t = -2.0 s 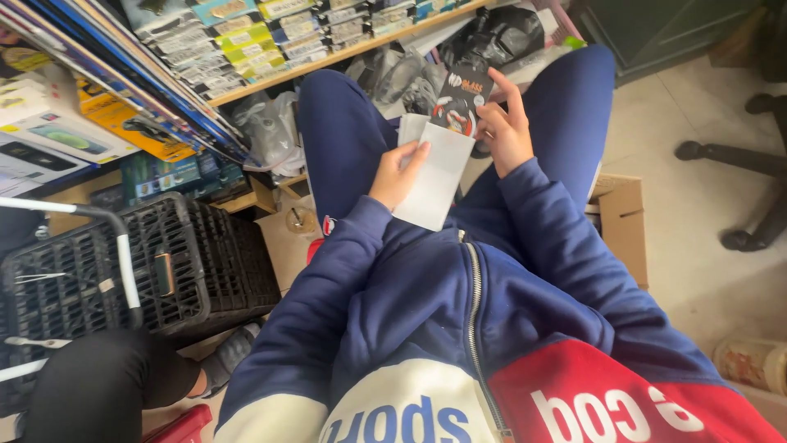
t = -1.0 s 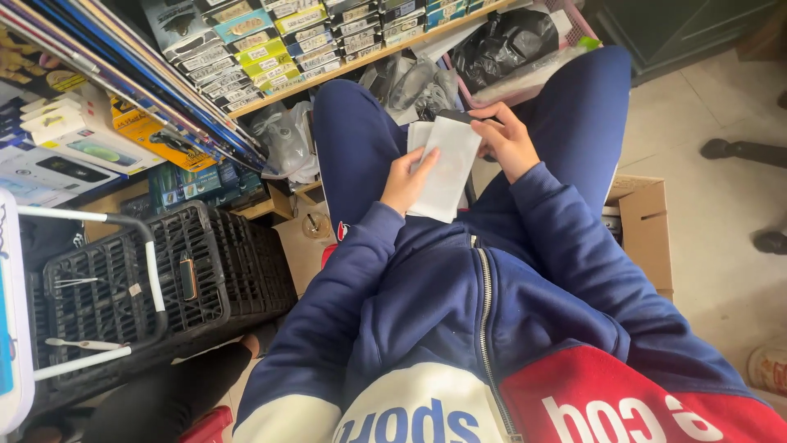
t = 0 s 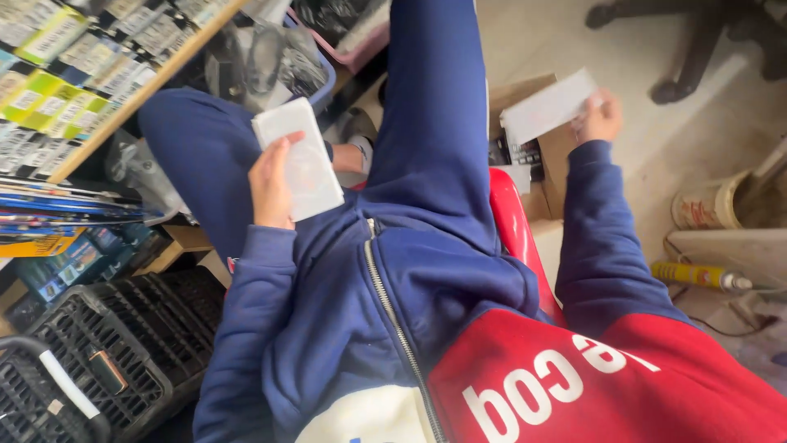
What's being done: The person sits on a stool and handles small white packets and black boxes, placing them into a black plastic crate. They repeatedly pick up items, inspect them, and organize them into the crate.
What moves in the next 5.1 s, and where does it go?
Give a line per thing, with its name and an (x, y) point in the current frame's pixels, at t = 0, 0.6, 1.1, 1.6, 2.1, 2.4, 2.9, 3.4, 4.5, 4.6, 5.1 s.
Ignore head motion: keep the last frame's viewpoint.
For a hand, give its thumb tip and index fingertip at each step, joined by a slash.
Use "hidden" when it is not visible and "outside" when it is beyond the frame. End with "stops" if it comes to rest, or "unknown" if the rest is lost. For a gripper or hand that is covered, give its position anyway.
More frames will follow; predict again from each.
stack of white paper sleeves: (299, 160) (309, 154) (292, 163) (301, 152) (313, 159) (310, 161) (317, 161) (311, 162) (300, 179) stops
white paper sleeve: (548, 107) (516, 175) hidden hidden hidden hidden hidden hidden hidden hidden hidden
black HD Glass screen protector: hidden hidden hidden hidden hidden hidden hidden (314, 82) (308, 97) (302, 99) (296, 110)
left hand: (291, 143)/(308, 134) (302, 135)/(317, 128) (286, 153)/(284, 130) (288, 142)/(268, 118) (304, 149)/(312, 153) (303, 151)/(310, 165) (310, 153)/(316, 164) (304, 149)/(314, 155) (286, 142)/(300, 154) (285, 144)/(299, 155) (279, 149)/(294, 147)
right hand: (589, 99)/(593, 94) (525, 182)/(537, 175) (454, 3)/outside (308, 102)/(303, 87) (318, 103)/(319, 105) (315, 104)/(317, 110) (323, 100)/(322, 102) (321, 81)/(322, 89) (330, 77)/(340, 38) (323, 80)/(318, 35) (308, 91)/(299, 49)

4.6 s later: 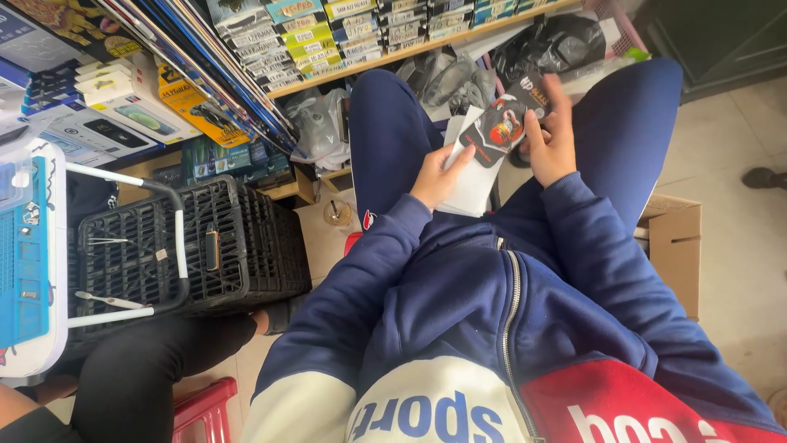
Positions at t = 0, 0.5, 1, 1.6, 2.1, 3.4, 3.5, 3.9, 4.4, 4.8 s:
stack of white paper sleeves: (471, 177) (468, 176) (469, 175) (471, 177) (467, 178) (459, 170) (456, 169) (466, 176) stops
black HD Glass screen protector: (508, 119) (501, 125) (505, 123) (507, 127) (504, 124) (485, 107) (480, 106) (502, 117) stops
left hand: (480, 145)/(480, 159) (472, 147)/(478, 151) (479, 143)/(477, 161) (481, 148)/(480, 161) (471, 148)/(479, 152) (462, 136)/(464, 150) (458, 137)/(461, 150) (474, 144)/(474, 159) (469, 146)/(477, 147) (471, 144)/(474, 157)
right hand: (528, 113)/(547, 80) (522, 116)/(529, 84) (511, 121)/(515, 90) (523, 113)/(538, 78) (523, 115)/(541, 80) (492, 140)/(482, 121) (481, 158)/(466, 148) (529, 112)/(544, 80) (514, 118)/(521, 87) (481, 152)/(467, 133)

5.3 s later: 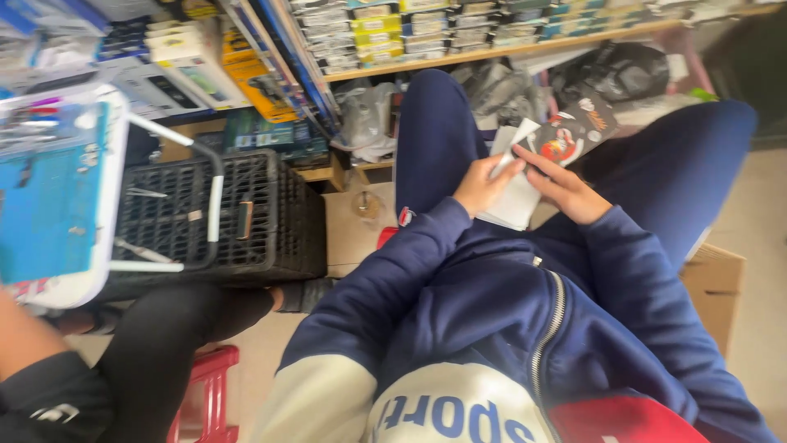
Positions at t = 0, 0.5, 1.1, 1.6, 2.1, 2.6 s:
black HD Glass screen protector: (569, 135) (559, 138) (563, 137) (555, 141) (608, 113) (598, 118)
left hand: (528, 161)/(526, 172) (520, 160)/(528, 161) (523, 160)/(529, 160) (521, 152)/(520, 172) (520, 158)/(509, 183) (528, 163)/(527, 176)
right hand: (529, 172)/(526, 140) (545, 156)/(546, 123) (577, 134)/(582, 127) (562, 143)/(557, 142) (606, 132)/(615, 142) (601, 129)/(598, 128)

